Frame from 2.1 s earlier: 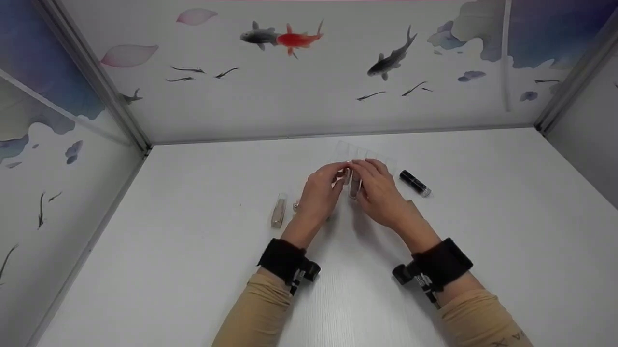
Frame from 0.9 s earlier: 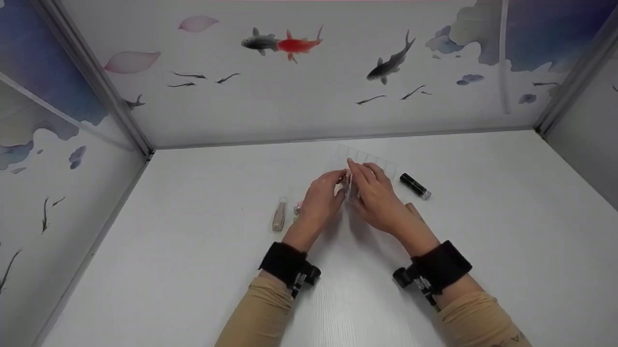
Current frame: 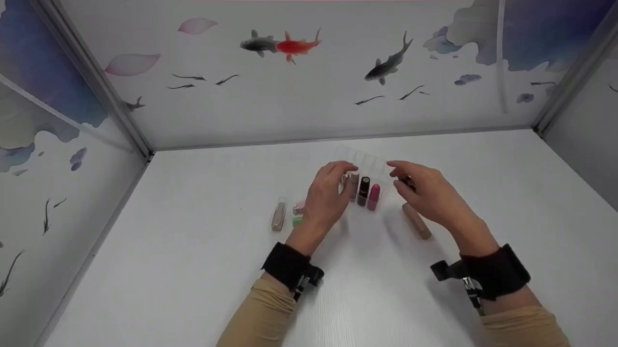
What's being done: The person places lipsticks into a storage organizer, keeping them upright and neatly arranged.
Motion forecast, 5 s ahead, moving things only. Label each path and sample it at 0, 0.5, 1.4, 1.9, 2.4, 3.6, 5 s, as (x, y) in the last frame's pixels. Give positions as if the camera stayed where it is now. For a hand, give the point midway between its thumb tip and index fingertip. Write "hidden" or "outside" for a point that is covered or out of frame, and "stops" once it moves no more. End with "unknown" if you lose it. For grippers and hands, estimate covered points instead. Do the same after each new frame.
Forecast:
tan lipstick tube: (416, 221) (416, 221) (417, 219) (412, 217) (396, 212) (348, 167) (332, 168)
left hand: (357, 176) (406, 224) (420, 245) (416, 247) (395, 215) (353, 169) (338, 164)
right hand: (395, 175) (420, 200) (408, 212) (407, 217) (399, 200) (375, 169) (344, 171)

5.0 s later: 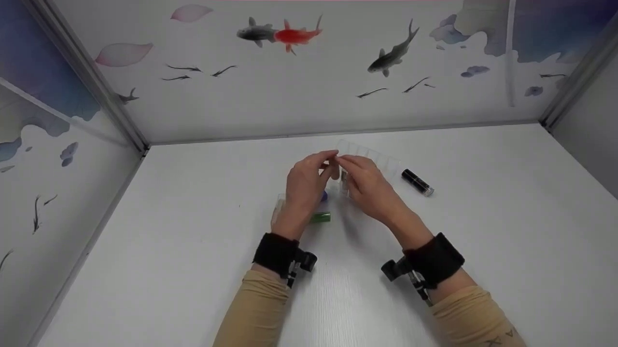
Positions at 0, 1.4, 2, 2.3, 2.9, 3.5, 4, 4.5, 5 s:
left hand: (340, 160) (343, 164) (344, 166) (344, 166) (344, 168) (343, 168) (340, 164) (334, 172) (313, 205)
right hand: (346, 167) (348, 173) (348, 176) (346, 177) (346, 177) (346, 178) (353, 170) (353, 167) (336, 197)

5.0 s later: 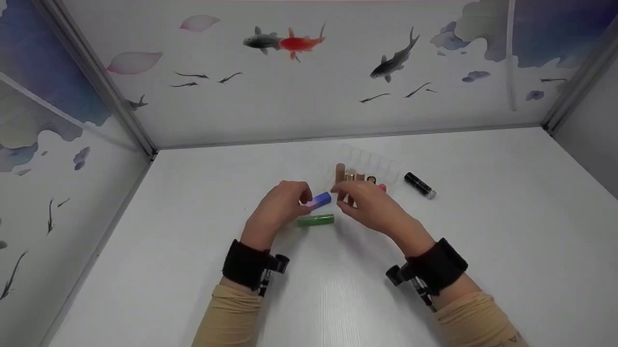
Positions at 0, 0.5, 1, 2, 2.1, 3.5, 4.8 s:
green lipstick tube: (316, 221) (316, 220) (320, 222) (324, 199) (326, 193) (324, 163) (332, 167)
left hand: (317, 207) (316, 214) (316, 222) (331, 197) (332, 191) (326, 159) (336, 161)
right hand: (339, 200) (334, 216) (334, 222) (334, 207) (335, 204) (334, 166) (342, 170)

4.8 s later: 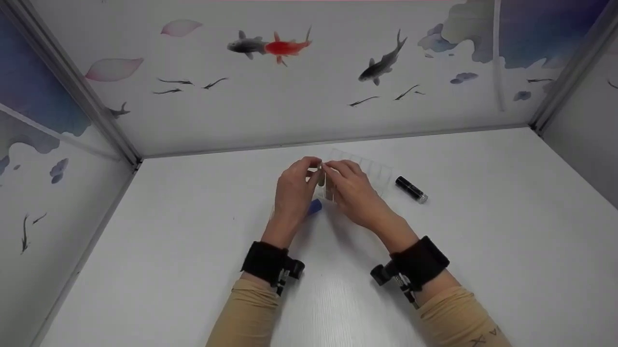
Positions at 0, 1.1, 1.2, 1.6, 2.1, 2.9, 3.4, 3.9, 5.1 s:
rose-gold lipstick with clear cap: hidden hidden hidden hidden hidden (273, 224) (274, 224) (277, 226) (325, 164)
left hand: (326, 167) (326, 174) (326, 174) (325, 176) (315, 173) (281, 215) (276, 235) (279, 235) (333, 167)
right hand: (332, 177) (331, 186) (331, 186) (331, 188) (329, 187) (308, 206) (298, 221) (294, 225) (335, 175)

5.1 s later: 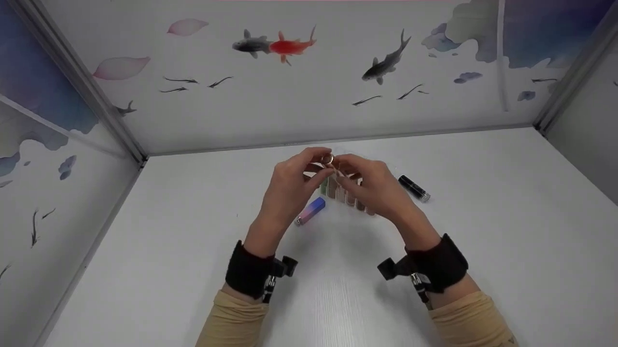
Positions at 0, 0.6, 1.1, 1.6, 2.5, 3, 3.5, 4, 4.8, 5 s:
rose-gold lipstick with clear cap: (328, 162) (345, 164) (369, 169) (386, 167) (381, 179) stops
left hand: (336, 165) (349, 165) (368, 171) (385, 163) (378, 179) (379, 183) (379, 187) stops
right hand: (338, 172) (348, 168) (371, 171) (391, 159) (385, 171) (384, 176) (384, 180) (385, 182) (391, 181) (402, 175)

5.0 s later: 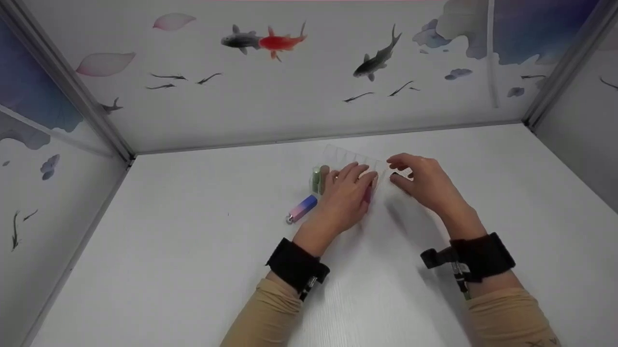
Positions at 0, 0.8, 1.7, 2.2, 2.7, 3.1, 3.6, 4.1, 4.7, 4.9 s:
black lipstick with silver end: (399, 181) (406, 185) (405, 217) (393, 190) (374, 161) (363, 154) (361, 159) (361, 164) (361, 171) (361, 172)
left hand: (375, 186) (397, 205) (398, 220) (398, 194) (379, 164) (367, 155) (365, 155) (365, 157) (363, 163) (363, 163)
right hand: (394, 172) (417, 187) (418, 218) (403, 185) (386, 160) (377, 157) (374, 160) (373, 162) (375, 166) (376, 167)

